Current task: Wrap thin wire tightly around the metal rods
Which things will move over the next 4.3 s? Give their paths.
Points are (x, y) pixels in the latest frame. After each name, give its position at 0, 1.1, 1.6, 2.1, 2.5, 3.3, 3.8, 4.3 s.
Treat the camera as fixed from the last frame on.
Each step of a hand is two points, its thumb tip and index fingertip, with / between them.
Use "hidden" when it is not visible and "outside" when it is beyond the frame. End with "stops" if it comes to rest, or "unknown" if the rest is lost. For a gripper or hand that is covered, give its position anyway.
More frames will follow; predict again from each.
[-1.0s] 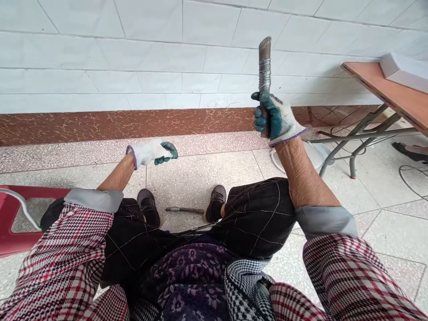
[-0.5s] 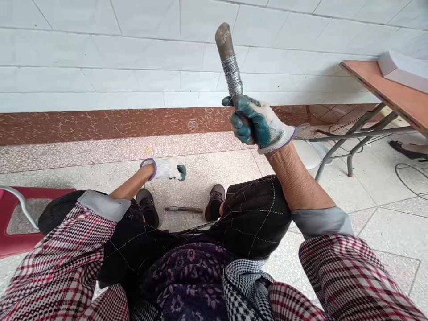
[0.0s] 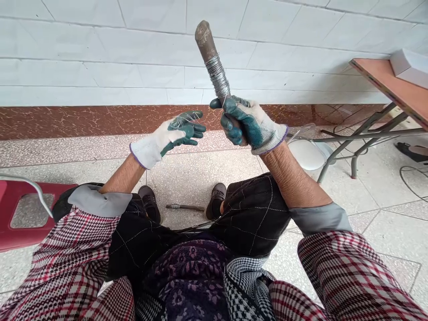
wire-wrapped metal rod: (220, 82) (200, 110) (185, 127) (194, 114) (204, 99) (209, 107) (200, 110) (203, 108)
thin silver wire with curled end: (189, 119) (125, 127) (96, 122) (140, 146) (184, 165) (177, 155) (159, 144) (159, 133)
left hand: (195, 135)/(203, 118) (126, 116)/(130, 129) (94, 128)/(132, 129) (144, 163)/(146, 159) (174, 187)/(186, 174) (193, 158)/(185, 143) (183, 147)/(183, 156) (179, 142)/(180, 151)
right hand: (217, 103)/(212, 108) (193, 118)/(199, 122) (184, 142)/(188, 143) (192, 127)/(193, 131) (201, 111)/(201, 116) (200, 121)/(200, 118) (188, 140)/(196, 128) (192, 148)/(201, 131)

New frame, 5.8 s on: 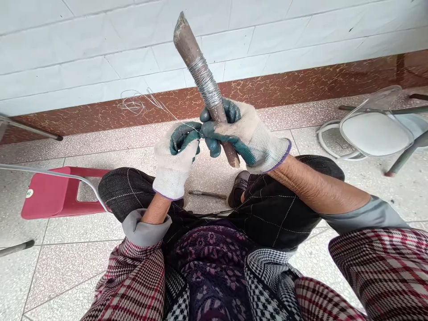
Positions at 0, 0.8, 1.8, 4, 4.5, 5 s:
wire-wrapped metal rod: (209, 91) (232, 70) (214, 95) (183, 130) (186, 125) (195, 123)
thin silver wire with curled end: (171, 114) (169, 120) (192, 143) hidden (137, 196) (151, 167)
left hand: (197, 135)/(195, 132) (198, 140)/(202, 132) (205, 147)/(206, 142) (62, 188)/(74, 188) (142, 200)/(140, 190) (174, 167)/(172, 169)
right hand: (194, 131)/(209, 121) (212, 125)/(221, 106) (203, 135)/(210, 121) (172, 159)/(185, 150) (174, 155)/(186, 151) (183, 158)/(193, 153)

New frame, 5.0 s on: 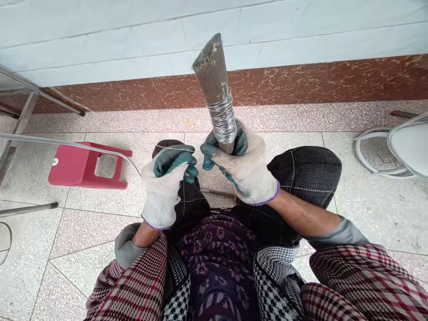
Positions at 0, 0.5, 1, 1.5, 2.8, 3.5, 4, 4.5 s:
wire-wrapped metal rod: (221, 111) (230, 116) (223, 132) (216, 141) (219, 135) (237, 102) (217, 123) (231, 125)
thin silver wire with curled end: (167, 153) (168, 144) (168, 137) (159, 142) (166, 141) (169, 145) (163, 141) (148, 163)
left hand: (190, 157)/(187, 158) (193, 152)/(197, 148) (185, 147)/(181, 164) (180, 140)/(175, 155) (188, 137)/(185, 145) (192, 138)/(182, 149) (181, 137)/(182, 145) (176, 144)/(179, 139)
right hand: (201, 148)/(212, 145) (207, 146)/(220, 140) (211, 153)/(215, 137) (212, 156)/(210, 143) (212, 150)/(216, 138) (211, 129)/(222, 126) (201, 145)/(203, 138) (216, 133)/(211, 127)

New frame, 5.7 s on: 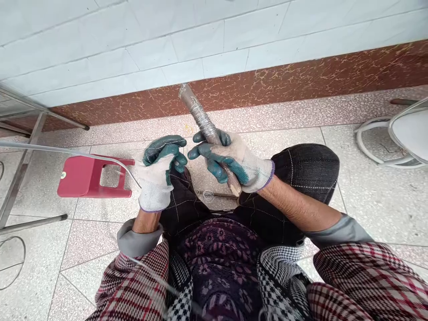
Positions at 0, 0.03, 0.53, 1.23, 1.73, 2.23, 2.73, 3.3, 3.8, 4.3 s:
wire-wrapped metal rod: (211, 136) (211, 136) (209, 145) (229, 133) (281, 85) (317, 43) (317, 40) (337, 23) (408, 21) (410, 47)
thin silver wire with curled end: (144, 174) (144, 174) (161, 165) (194, 139) (219, 81) (234, 77) (227, 110) (219, 107) (220, 102) hidden
left hand: (178, 148)/(178, 145) (178, 147)/(178, 145) (175, 140)/(170, 140) (200, 130)/(193, 129) (240, 84)/(234, 89) (254, 92)/(253, 92) (253, 93)/(252, 94) (250, 96)/(248, 98) (237, 95)/(232, 95) unknown
right hand: (195, 149)/(197, 140) (196, 149)/(197, 141) (197, 155)/(194, 144) (216, 134)/(215, 133) (246, 108)/(264, 102) (286, 55)/(285, 67) (276, 58)/(287, 71) (293, 45)/(306, 65) (353, 32)/(374, 54) (362, 43)/(384, 58)

